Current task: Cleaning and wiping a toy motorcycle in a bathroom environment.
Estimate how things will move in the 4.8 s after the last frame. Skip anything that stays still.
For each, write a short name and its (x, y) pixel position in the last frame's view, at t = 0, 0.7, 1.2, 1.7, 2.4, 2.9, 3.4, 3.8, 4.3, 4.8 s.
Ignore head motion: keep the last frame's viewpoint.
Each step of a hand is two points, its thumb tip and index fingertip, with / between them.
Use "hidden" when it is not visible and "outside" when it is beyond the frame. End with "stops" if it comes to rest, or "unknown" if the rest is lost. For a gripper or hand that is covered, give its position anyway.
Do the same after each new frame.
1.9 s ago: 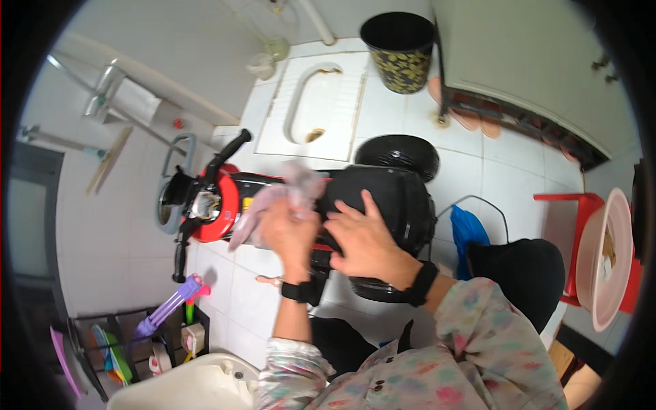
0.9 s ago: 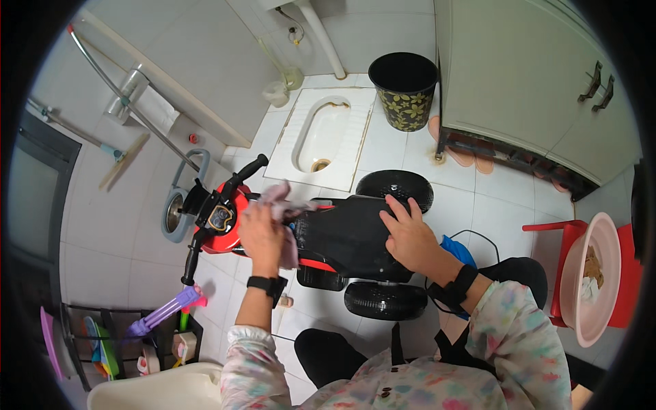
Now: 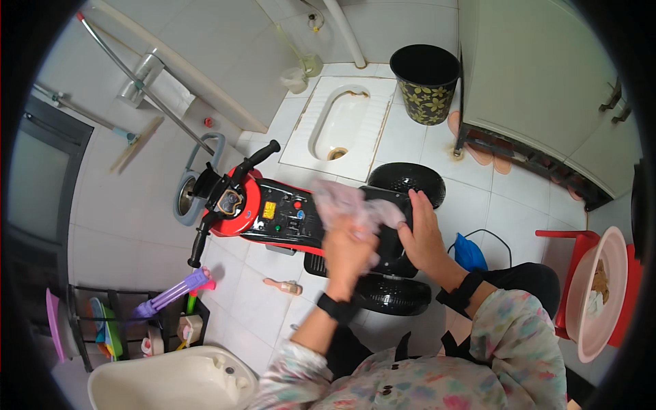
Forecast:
pink patterned cloth: (351, 213) (367, 231) (376, 226) (337, 223) (368, 224) (348, 223) (331, 223) (330, 226) (324, 222) (336, 225)
left hand: (368, 237)/(360, 223) (385, 267)/(377, 241) (395, 263)/(385, 226) (372, 266)/(337, 222) (397, 265)/(383, 232) (381, 245)/(365, 222) (363, 231)/(342, 216) (353, 239)/(337, 220) (351, 245)/(321, 225) (349, 242)/(331, 226)
right hand: (404, 225)/(413, 192) (406, 230)/(414, 194) (406, 230)/(414, 192) (403, 230)/(410, 192) (409, 226)/(415, 190) (415, 221)/(418, 185) (416, 219)/(417, 184) (420, 222)/(421, 179) (403, 240)/(404, 191) (406, 238)/(408, 196)

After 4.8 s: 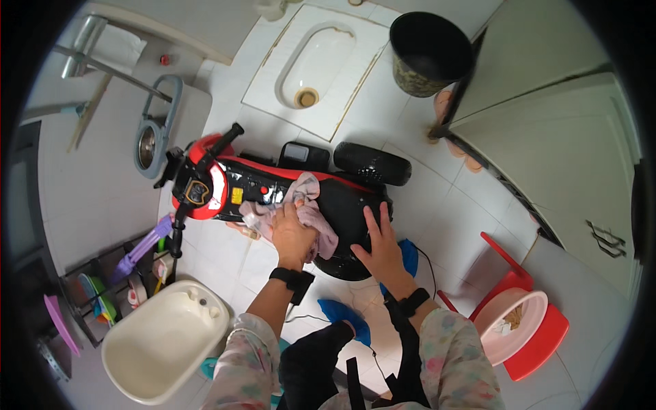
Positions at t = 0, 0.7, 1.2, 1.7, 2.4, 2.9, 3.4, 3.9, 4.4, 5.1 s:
pink patterned cloth: (298, 215) (313, 218) (313, 218) hidden hidden hidden hidden hidden hidden hidden
left hand: (309, 227)/(294, 210) (251, 274)/(245, 257) (260, 263)/(261, 240) (384, 338)/(390, 325) outside/(476, 402) (520, 403)/(524, 395) (532, 386)/(534, 380) (546, 392)/(549, 386) (554, 384)/(555, 379) (563, 383)/(563, 381)
right hand: (357, 245)/(368, 210) (411, 372)/(419, 357) outside outside outside outside outside outside outside outside

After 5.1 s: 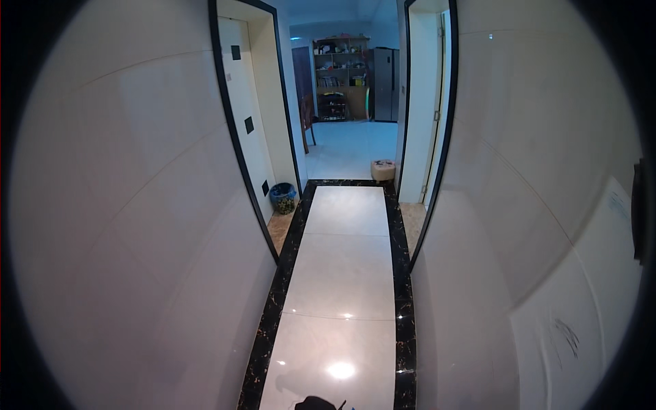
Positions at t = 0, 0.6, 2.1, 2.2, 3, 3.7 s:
left hand: outside (288, 273)/(284, 276) (307, 178)/(302, 183) (305, 176)/(302, 179) (315, 144)/(316, 144) (338, 126)/(338, 128)
right hand: outside (416, 338)/(418, 343) (390, 177)/(391, 180) (386, 168)/(386, 171) (382, 157)/(383, 160) (382, 146)/(384, 149)

